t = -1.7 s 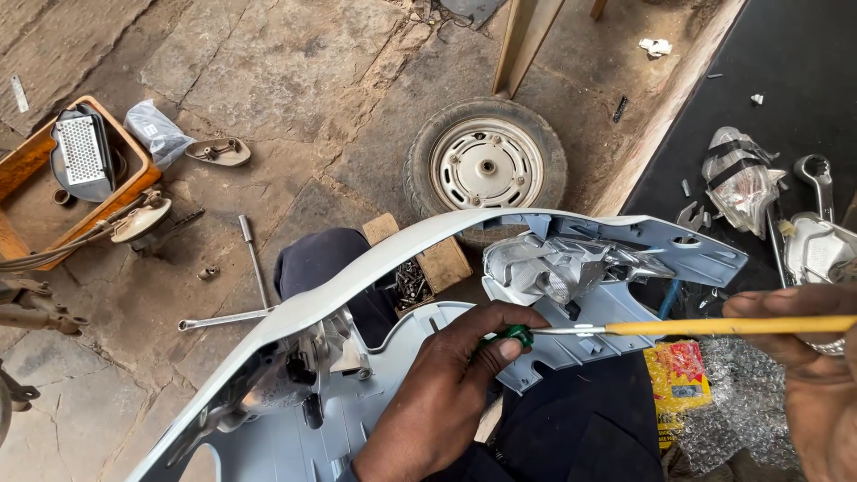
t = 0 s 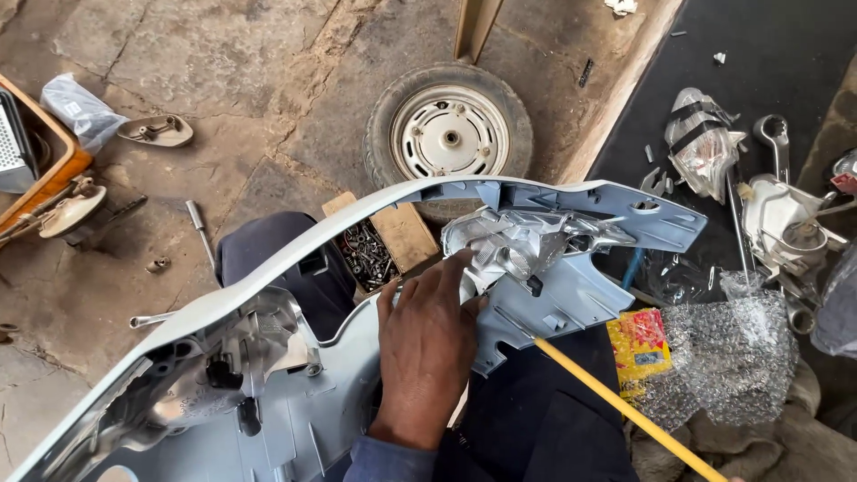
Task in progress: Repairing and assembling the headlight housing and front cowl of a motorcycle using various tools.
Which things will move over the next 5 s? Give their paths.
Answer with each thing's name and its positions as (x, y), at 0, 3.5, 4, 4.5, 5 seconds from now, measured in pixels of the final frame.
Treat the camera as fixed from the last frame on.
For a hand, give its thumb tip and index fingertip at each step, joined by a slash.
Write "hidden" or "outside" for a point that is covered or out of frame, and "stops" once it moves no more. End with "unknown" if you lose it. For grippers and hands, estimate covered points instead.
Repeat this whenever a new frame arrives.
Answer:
pale blue plastic front cowl: (345, 355) (369, 343) (372, 341) (362, 344) (330, 327)
long yellow screwdriver with green handle: hidden hidden hidden (706, 361) (615, 316)
chrome indicator lamp housing: (516, 246) (532, 239) (528, 243) (505, 231) (461, 193)
left hand: (482, 300)/(467, 254) (482, 298)/(478, 259) (479, 299)/(475, 264) (468, 285)/(453, 244) (434, 249)/(402, 223)

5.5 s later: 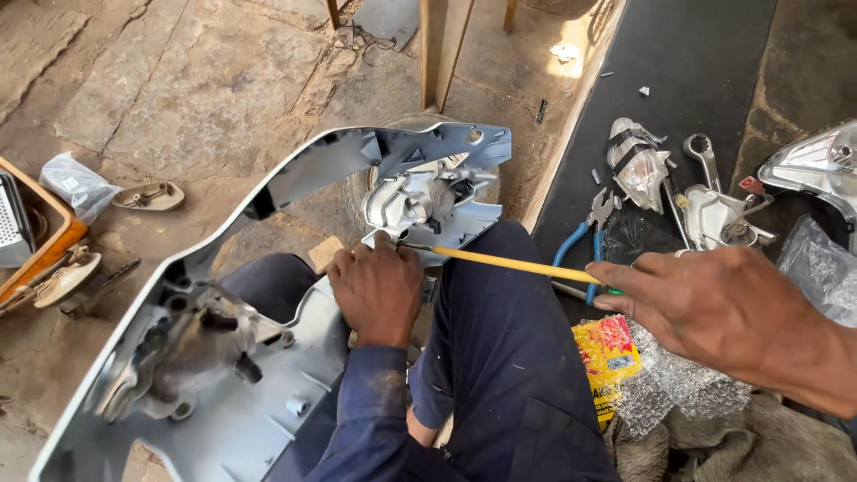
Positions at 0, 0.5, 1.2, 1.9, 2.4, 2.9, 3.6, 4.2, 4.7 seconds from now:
long yellow screwdriver with green handle: (549, 270) (547, 286) (555, 293) (561, 290) (563, 301) (558, 304) (560, 306) (564, 307) (570, 306)
chrome indicator lamp housing: (422, 197) (426, 198) (431, 198) (435, 202) (436, 207) stops
left hand: (400, 248)/(382, 247) (405, 253)/(382, 238) (407, 253)/(390, 243) (414, 259)/(391, 247) (417, 263)/(395, 252) (414, 263)/(394, 253) (418, 264)/(398, 256) stops
right hand: (625, 308)/(601, 269) (636, 328)/(594, 290) (631, 327)/(628, 325) (661, 339)/(643, 300) (633, 318)/(635, 323) (624, 357)/(599, 316) (629, 336)/(627, 330) (642, 344)/(638, 333) (657, 329)/(645, 327)

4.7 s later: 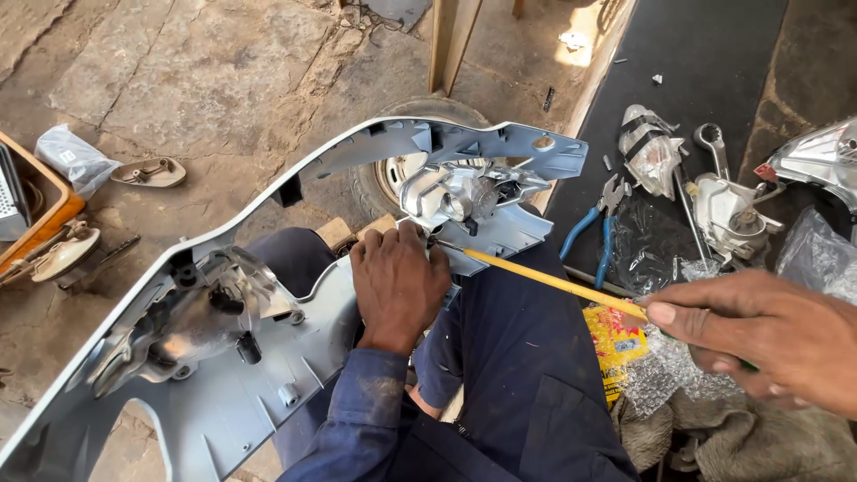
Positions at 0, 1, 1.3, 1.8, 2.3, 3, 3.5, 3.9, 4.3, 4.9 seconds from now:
pale blue plastic front cowl: (331, 304) (329, 299) (335, 289) (333, 292) (333, 280) (338, 278) (341, 270) (334, 282) (330, 286) (332, 289)
long yellow screwdriver with green handle: (587, 293) (671, 370) (654, 346) stops
chrome indicator lamp housing: (458, 193) (454, 191) (469, 194) (460, 187) (471, 189) (475, 188) (480, 190) (478, 195) (478, 190) (468, 191)
small metal screw: hidden hidden hidden hidden hidden hidden hidden hidden (593, 220) (489, 162)
left hand: (436, 249)/(416, 244) (436, 244)/(397, 214) (452, 246)/(405, 207) (484, 194)/(425, 166) (490, 180)/(480, 163) (490, 175)/(477, 166) (491, 174)/(474, 165) (461, 182)/(475, 175) (489, 175)/(473, 176) (490, 175)/(464, 183)
right hand: (673, 317)/(659, 315) (680, 424)/(702, 427) (553, 187)/(610, 107) (494, 183)/(515, 141) (506, 168)/(495, 149) (515, 156)/(509, 131) (646, 123)/(648, 117) (566, 291)/(569, 280) (590, 233)/(593, 224) (495, 168)/(500, 152)

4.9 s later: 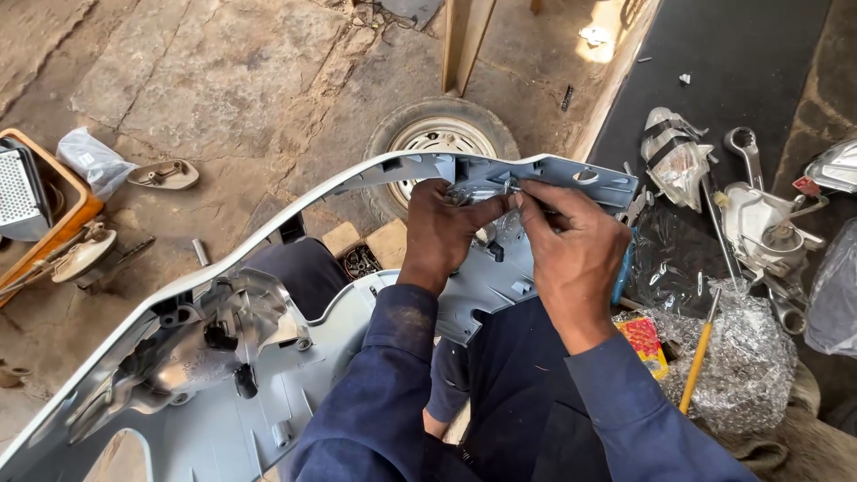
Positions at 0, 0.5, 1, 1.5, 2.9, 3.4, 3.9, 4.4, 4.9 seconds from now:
pale blue plastic front cowl: (340, 321) (339, 322) (340, 321) (339, 325) (339, 327) (322, 339) (329, 335) stops
long yellow screwdriver with green handle: (694, 372) (694, 372) (694, 372) (694, 372) (694, 372) (686, 407) (712, 236) (713, 214) (723, 220)
chrome indicator lamp housing: (489, 218) (492, 219) (494, 221) (493, 224) (485, 225) (470, 222) (480, 219) stops
left hand: (514, 203)/(485, 209) (510, 199)/(490, 199) (513, 202)/(488, 203) (509, 203)/(488, 203) (498, 203)/(451, 219) (486, 201)/(450, 210) (494, 197)/(466, 189) (497, 192)/(457, 194) (499, 193)/(462, 195)
right hand: (521, 200)/(527, 182) (517, 191)/(521, 177) (519, 194)/(522, 178) (518, 193)/(522, 181) (679, 358)/(696, 355) (687, 481)/(706, 453) outside/(856, 246) (856, 253)/(795, 217) (850, 267)/(785, 238)

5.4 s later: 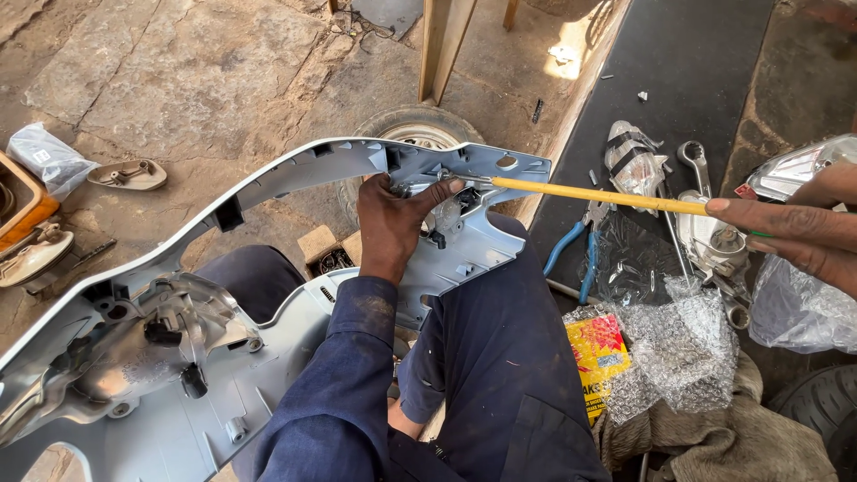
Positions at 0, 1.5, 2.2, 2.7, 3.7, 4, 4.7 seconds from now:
long yellow screwdriver with green handle: (640, 201) (653, 217) (656, 201) (663, 196) (653, 209) (652, 209) (648, 226)
right hand: (760, 247)/(712, 214) (729, 236)/(732, 216) (738, 248)/(737, 205) (748, 239)/(750, 186) (739, 242)/(741, 199) (723, 242)/(728, 209) (734, 232)/(732, 220)

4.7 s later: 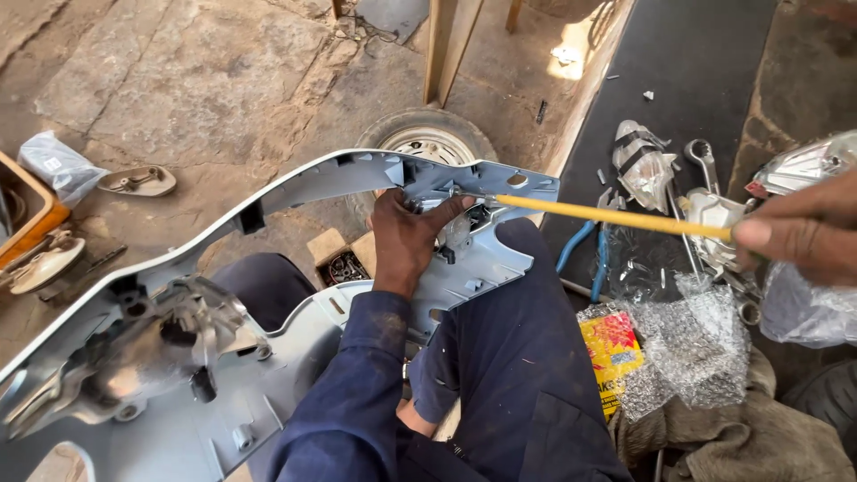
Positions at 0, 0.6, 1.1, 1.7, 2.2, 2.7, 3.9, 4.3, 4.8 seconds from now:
long yellow screwdriver with green handle: (653, 222) (663, 221) (663, 223) (663, 225) (650, 203) (646, 226) (655, 232) (651, 224) (660, 225)
left hand: (470, 202)/(447, 192) (474, 204)/(437, 213) (475, 204)/(440, 210) (475, 202)/(441, 210) (474, 197)/(439, 199) (476, 198)/(448, 192) (479, 201)/(452, 196) (478, 200)/(444, 201) (480, 202)/(443, 200)
right hand: (736, 229)/(734, 218) (756, 258)/(758, 228) (749, 279)/(747, 222) (745, 263)/(735, 229) (742, 255)/(740, 199) (745, 272)/(737, 225) (741, 267)/(743, 253) (747, 250)/(754, 245) (754, 243)/(751, 237)

